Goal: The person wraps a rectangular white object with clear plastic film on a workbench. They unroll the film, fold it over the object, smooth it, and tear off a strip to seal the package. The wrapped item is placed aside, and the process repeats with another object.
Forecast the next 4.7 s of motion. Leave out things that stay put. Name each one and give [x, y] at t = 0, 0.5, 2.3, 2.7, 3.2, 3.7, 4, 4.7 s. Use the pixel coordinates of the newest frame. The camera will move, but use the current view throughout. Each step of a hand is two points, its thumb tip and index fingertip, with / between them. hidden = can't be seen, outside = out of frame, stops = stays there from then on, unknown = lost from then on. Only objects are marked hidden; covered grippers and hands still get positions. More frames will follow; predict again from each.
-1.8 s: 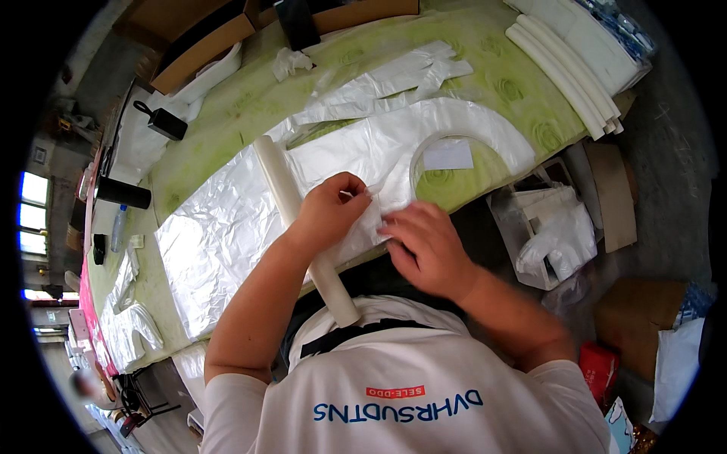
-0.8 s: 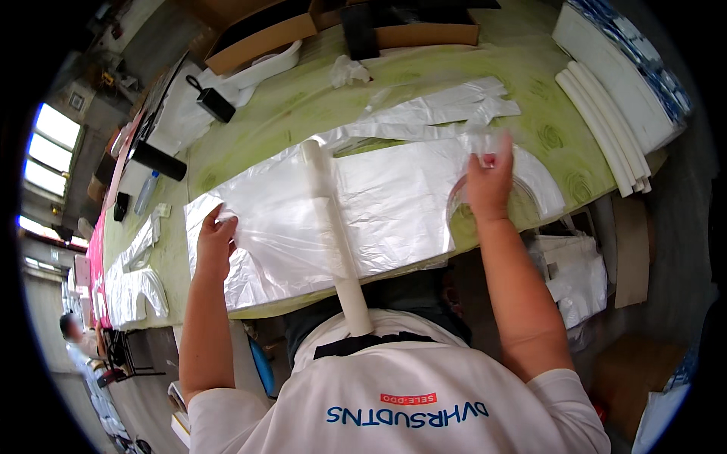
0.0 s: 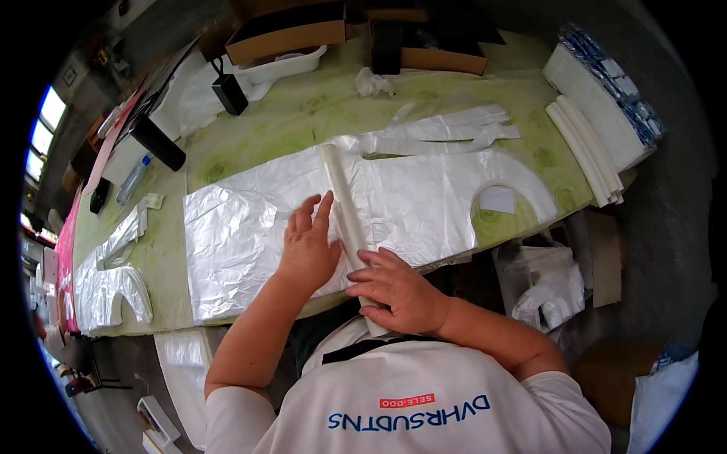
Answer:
long off-white rolling tube: [351, 235] [316, 247] [287, 255] [266, 256] [225, 273] [187, 285] [228, 267] [303, 280]
thin translucent plastic apron: [344, 204] [323, 205] [287, 222] [270, 230] [226, 248] [183, 262] [222, 232] [303, 248]
left hand: [334, 240]/[331, 195] [339, 250]/[334, 212] [300, 257]/[301, 239] [297, 282]/[297, 256] [246, 293]/[231, 257] [195, 298]/[179, 266] [234, 276]/[213, 237] [340, 336]/[290, 295]
right hand: [370, 308]/[357, 289] [352, 237]/[339, 213] [317, 293]/[306, 285] [295, 349]/[281, 341] [321, 342]/[312, 338] [333, 332]/[325, 327] [332, 319]/[322, 306] [325, 297]/[325, 305]

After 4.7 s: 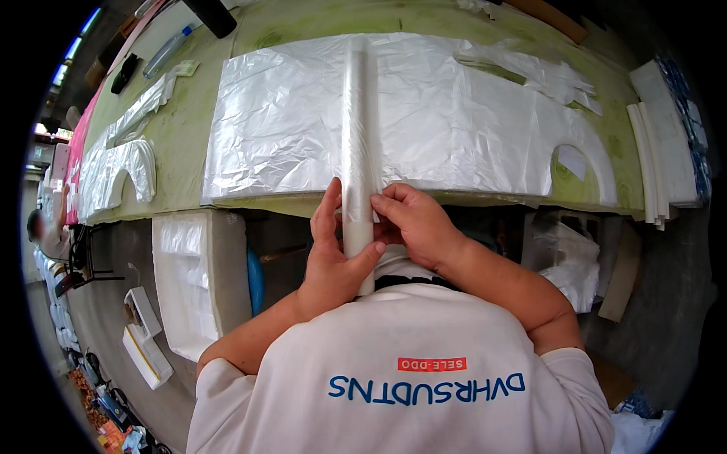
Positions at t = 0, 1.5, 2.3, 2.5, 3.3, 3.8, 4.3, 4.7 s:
long off-white rolling tube: [358, 166] [436, 163] [525, 231] [498, 157] [478, 74] stops
thin translucent plastic apron: [359, 134] [418, 135] [421, 135] [414, 133] [424, 160] [410, 120] [427, 147] [428, 149]
left hand: [376, 247]/[332, 183] [387, 60]/[380, 67] [416, 123]/[411, 70] [416, 223]/[445, 162] [419, 205]/[448, 173] [406, 153]/[399, 89] [416, 212]/[435, 155] [411, 162]/[420, 115]
right hand: [375, 195]/[368, 205] [465, 234]/[464, 210] [539, 304]/[548, 276] [548, 237]/[557, 203] [440, 188]/[427, 164] [419, 140]/[432, 133] [447, 191]/[451, 161] [450, 170]/[445, 153]

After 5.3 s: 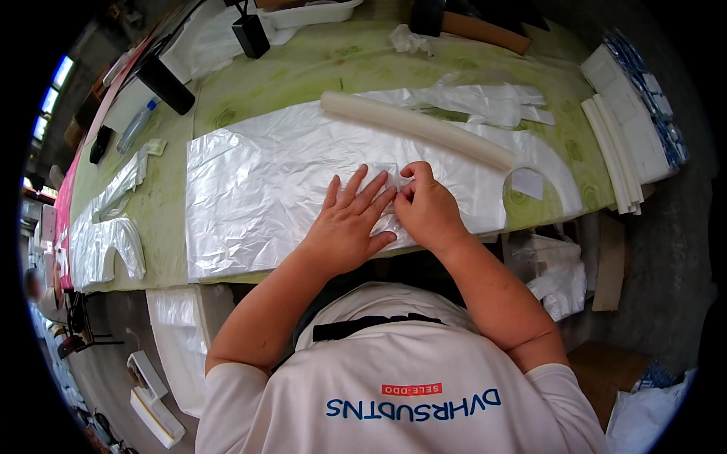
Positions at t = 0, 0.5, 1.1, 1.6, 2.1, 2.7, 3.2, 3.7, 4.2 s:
long off-white rolling tube: [420, 126] [420, 126] [420, 126] [420, 126] [420, 126] [420, 126] [432, 129] [401, 195] [381, 197]
thin translucent plastic apron: [384, 188] [378, 183] [380, 282] [336, 294] [179, 340] [184, 333] hidden hidden hidden
thin translucent plastic apron: [346, 162] [346, 162] [346, 162] [346, 162] [346, 162] [346, 162] [346, 162] [346, 162] [416, 169]
left hand: [388, 240]/[390, 189] [381, 295]/[380, 273] [372, 278]/[374, 271] [318, 311]/[319, 307] [170, 344]/[171, 337] [168, 336]/[162, 332] [279, 234]/[274, 217] [424, 226]/[424, 189] [466, 225]/[465, 203]
right hand: [400, 195]/[407, 175] [393, 196]/[396, 169] [389, 266]/[389, 251] [379, 276]/[374, 265] [372, 285]/[366, 276] [443, 215]/[435, 204] [499, 184]/[497, 148] [417, 274]/[422, 234] [431, 274]/[434, 240]

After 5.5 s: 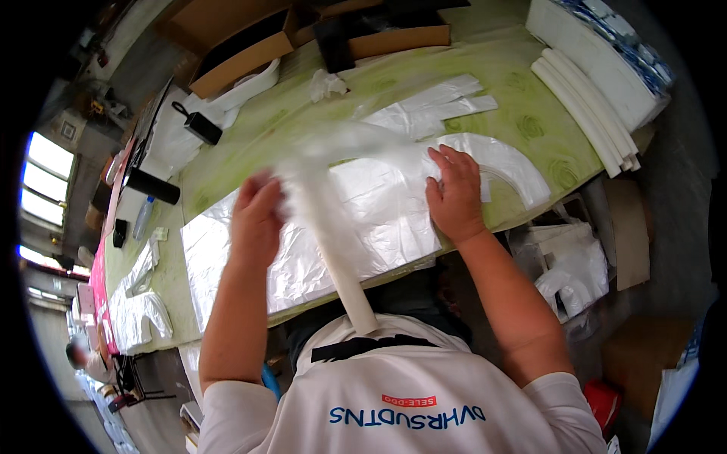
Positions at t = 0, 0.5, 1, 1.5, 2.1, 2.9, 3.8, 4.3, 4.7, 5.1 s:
long off-white rolling tube: [332, 244] [332, 244] [322, 243] [296, 259] [291, 263] [290, 264] [285, 264] [288, 263] [285, 265] [280, 267]
thin translucent plastic apron: [341, 187] [310, 223] [307, 221] [293, 228] [275, 227] [279, 234] [281, 233] [296, 228] [272, 243] [268, 247]
left hand: [273, 184]/[273, 176] [269, 247]/[251, 222] [290, 248]/[284, 213] [314, 264]/[305, 234] [295, 278]/[282, 244] [291, 281]/[273, 238] [292, 279]/[248, 235] [294, 278]/[256, 233] [275, 272]/[249, 239] [245, 285]/[215, 250]
right hand: [432, 182]/[432, 153] [438, 179]/[437, 158] [339, 331]/[322, 315] [339, 255]/[327, 231] [265, 232]/[251, 190] [308, 248]/[294, 228] [294, 213]/[270, 182] [466, 108]/[471, 79] [332, 301]/[309, 277] [290, 328]/[273, 309]

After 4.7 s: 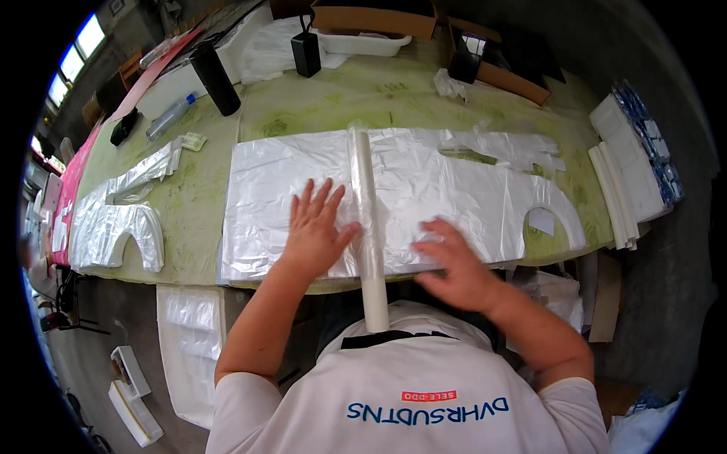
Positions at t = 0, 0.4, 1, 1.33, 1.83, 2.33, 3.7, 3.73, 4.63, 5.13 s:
long off-white rolling tube: [369, 229] [366, 229] [328, 228] [318, 229] [241, 242] [206, 242] [360, 263] [360, 262] [355, 258] [355, 259]
thin translucent plastic apron: [365, 201] [360, 203] [323, 201] [313, 199] [241, 210] [201, 209] [361, 231] [361, 230] [358, 220] [358, 219]
left hand: [351, 233]/[336, 187] [311, 236]/[297, 181] [274, 207]/[270, 173] [312, 235]/[318, 218] [248, 261]/[228, 223] [220, 273]/[195, 236] [383, 333]/[344, 277] [383, 333]/[343, 278] [379, 328]/[338, 276] [379, 327]/[339, 277]
right hand: [423, 279]/[416, 248] [368, 298]/[358, 272] [305, 306]/[300, 296] [320, 316]/[310, 314] [376, 313]/[368, 309] [386, 310]/[379, 305] [375, 278]/[373, 284] [374, 280]/[373, 284] [377, 281]/[372, 283] [383, 275]/[378, 275]

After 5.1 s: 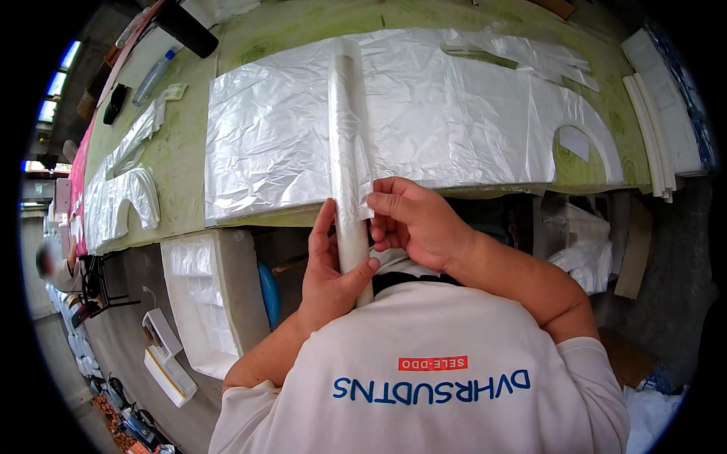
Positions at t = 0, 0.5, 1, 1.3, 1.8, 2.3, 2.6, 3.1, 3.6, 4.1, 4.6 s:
long off-white rolling tube: [349, 179] [348, 177] [341, 175] [338, 177] [335, 172] [374, 121] [436, 129] [473, 156] [465, 162] [454, 154] [486, 219]
thin translucent plastic apron: [349, 133] [347, 132] [344, 132] [336, 132] [329, 142] [364, 87] [422, 93] [462, 120] [446, 130] [436, 122] [421, 127]
left hand: [375, 261]/[328, 201] [376, 259]/[327, 201] [372, 263]/[323, 205] [367, 259]/[311, 203] [358, 250]/[315, 201] [391, 219]/[358, 159] [439, 135]/[429, 83] [413, 63]/[401, 51] [405, 66]/[401, 70] [385, 52]/[385, 57] [379, 55]/[374, 58]
right hand: [375, 196]/[371, 196] [364, 178]/[363, 170] [348, 165]/[352, 163] [360, 199]/[361, 202] [361, 218]/[363, 219] [400, 190]/[397, 181] [462, 213]/[471, 190] [498, 233]/[505, 213] [493, 238]/[502, 214] [489, 229]/[493, 197] [525, 318]/[524, 286]

